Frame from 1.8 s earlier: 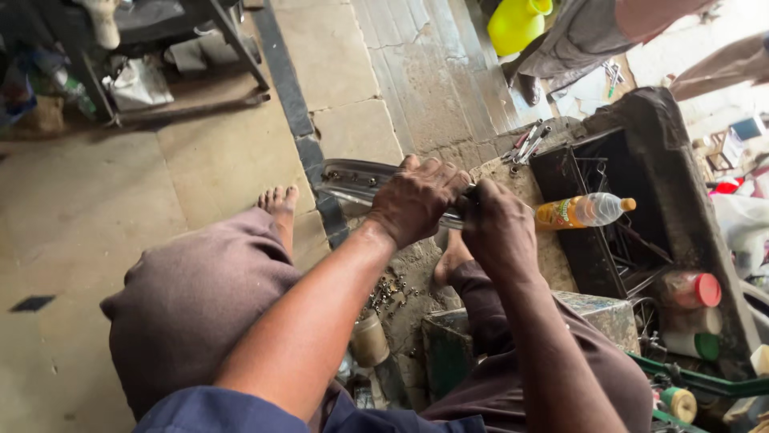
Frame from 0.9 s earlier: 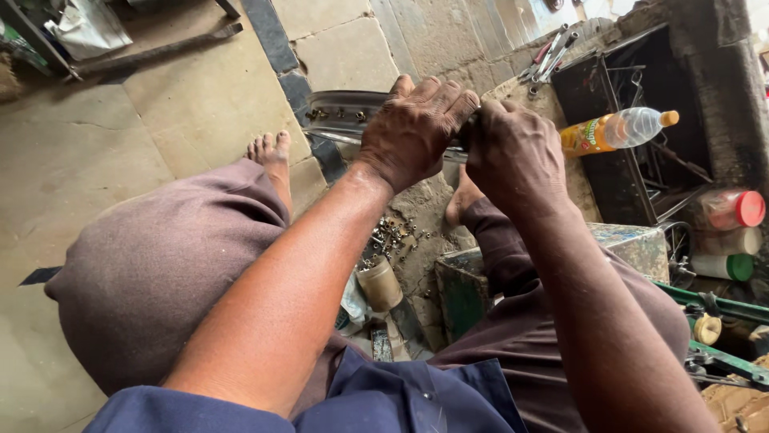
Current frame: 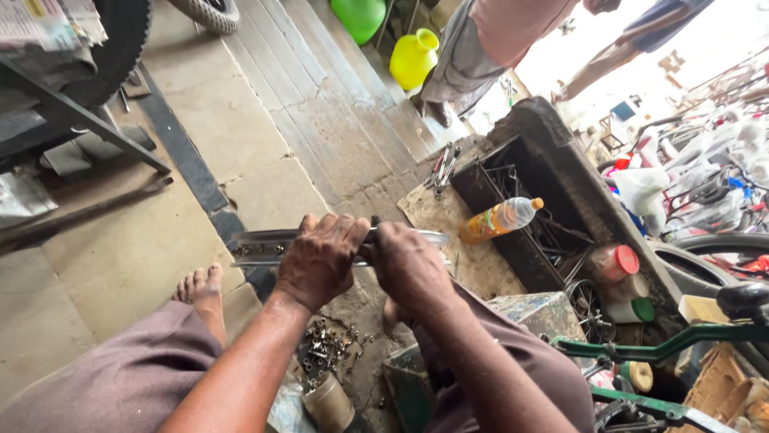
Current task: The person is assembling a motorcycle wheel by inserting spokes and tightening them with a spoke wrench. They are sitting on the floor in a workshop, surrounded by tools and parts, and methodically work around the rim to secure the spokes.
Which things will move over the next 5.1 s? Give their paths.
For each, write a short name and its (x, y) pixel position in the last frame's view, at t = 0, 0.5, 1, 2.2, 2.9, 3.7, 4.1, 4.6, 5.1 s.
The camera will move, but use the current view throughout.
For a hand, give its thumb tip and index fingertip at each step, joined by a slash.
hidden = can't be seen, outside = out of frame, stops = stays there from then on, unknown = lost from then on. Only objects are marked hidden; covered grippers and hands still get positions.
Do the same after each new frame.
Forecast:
spoked motorcycle wheel: (342, 249) (342, 256) (336, 260) (324, 266) (324, 257) (335, 262) (341, 266) (340, 258) (343, 255)
left hand: (349, 253)/(364, 222) (350, 259)/(363, 230) (343, 266)/(358, 237) (342, 267)/(346, 235) (341, 260)/(324, 226) (315, 285)/(347, 260) (322, 293)/(336, 266) (323, 276)/(331, 260) (325, 285)/(330, 277)
right hand: (367, 251)/(385, 245) (382, 261)/(380, 250) (362, 256)/(376, 257) (398, 288)/(392, 273) (355, 274)/(356, 264) (357, 283)/(358, 275) (343, 297)/(337, 289) (343, 287)/(344, 277) (340, 281)/(351, 284)

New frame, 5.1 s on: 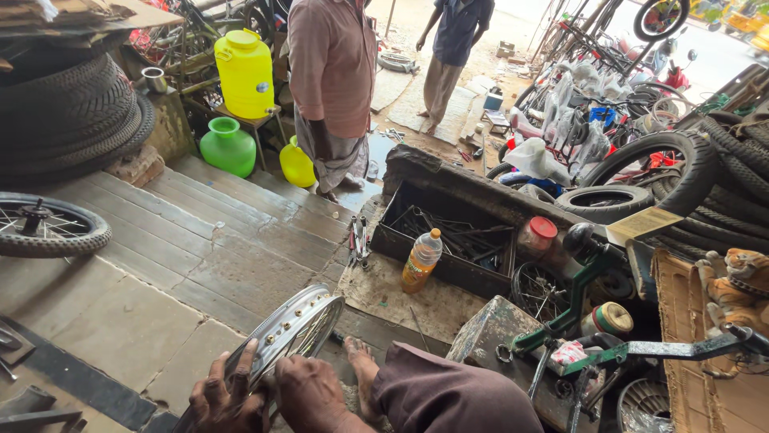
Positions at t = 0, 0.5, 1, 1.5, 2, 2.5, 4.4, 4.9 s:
spoked motorcycle wheel: (270, 358) (273, 354) (272, 356) (264, 368) (245, 366) (232, 381) (237, 390) (232, 395)
left hand: (266, 394)/(267, 384) (264, 388)/(257, 392) (269, 386)/(268, 376) (272, 381)/(266, 374) (242, 376)/(239, 395) (233, 378)/(238, 387) (234, 380)/(242, 380) unknown
right hand: (273, 382)/(286, 379) (280, 383)/(293, 373) (280, 388)/(272, 378) (288, 373)/(286, 359) (331, 427)/(331, 420) outside outside outside

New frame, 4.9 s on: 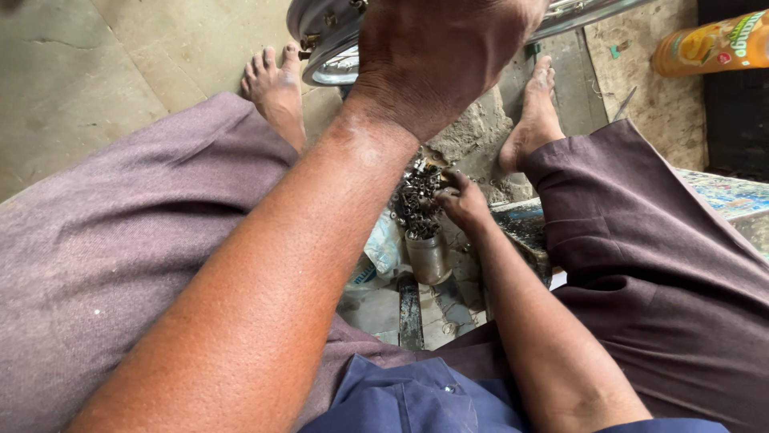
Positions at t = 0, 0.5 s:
small grimy parts jar: (428, 256) (420, 232)
right hand: (424, 188)/(438, 160) (398, 230)/(426, 209)

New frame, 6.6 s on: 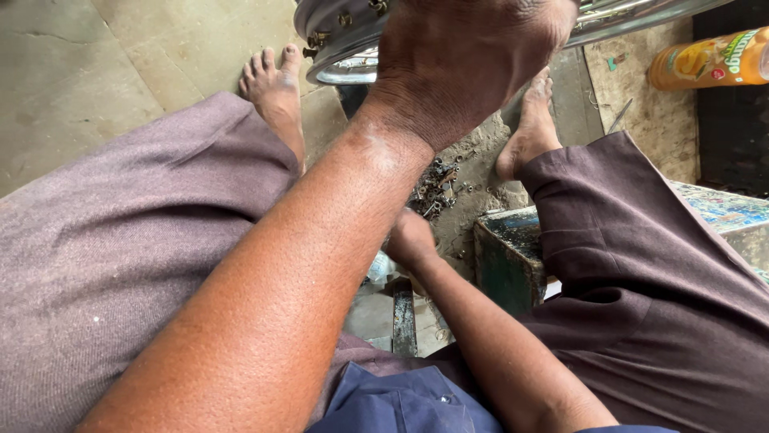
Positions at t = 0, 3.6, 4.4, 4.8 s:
small metal spoke wrench: hidden hidden (550, 68) outside
right hand: (367, 214)/(375, 203) (412, 220)/(406, 214) (575, 73)/(560, 41) outside

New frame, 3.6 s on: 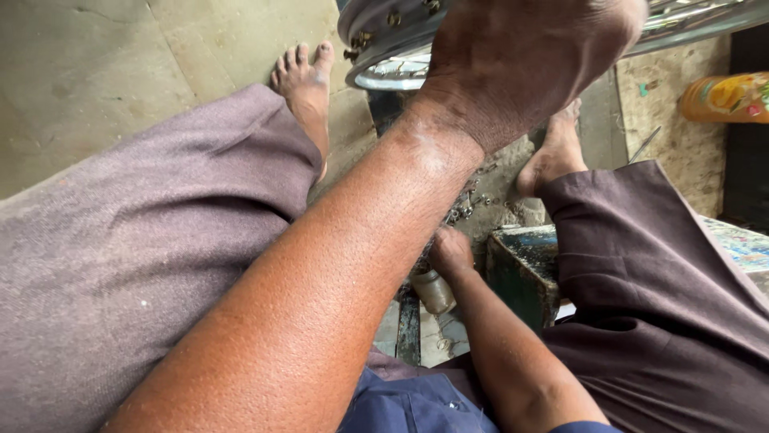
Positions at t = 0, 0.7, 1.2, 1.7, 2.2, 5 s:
small metal spoke wrench: hidden (584, 93) outside (701, 0) outside hidden
right hand: (425, 228)/(420, 222) (610, 101)/(598, 68) (698, 11)/outside (707, 14)/outside outside/(722, 15) (585, 162)/(595, 141)

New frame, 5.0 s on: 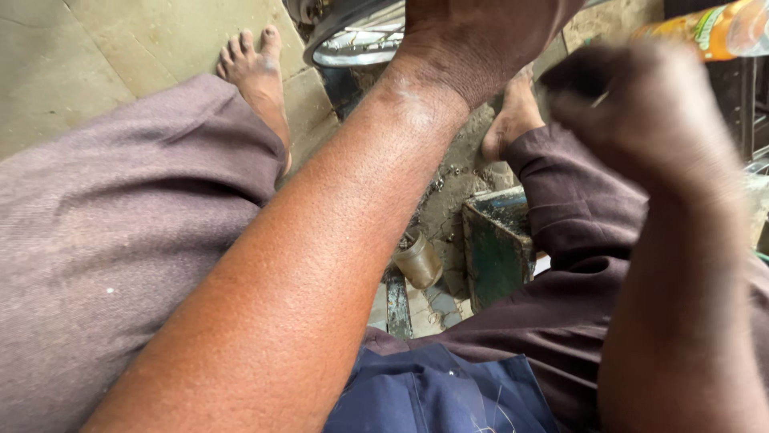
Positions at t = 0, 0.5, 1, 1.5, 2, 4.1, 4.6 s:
spoked motorcycle wheel: hidden hidden hidden (426, 17) (375, 61) (344, 15) (363, 31)
wooden tool drawer: hidden hidden hidden (585, 289) (527, 251) (520, 248) (520, 248)
folded white printed paper: hidden hidden hidden hidden (544, 223) (643, 373) (647, 370)
right hand: (552, 101)/(558, 81) (638, 207)/(645, 187) (689, 344)/(677, 338) (539, 320)/(544, 308) (484, 310)/(486, 310) (643, 390)/(651, 386) (590, 342)/(610, 339)

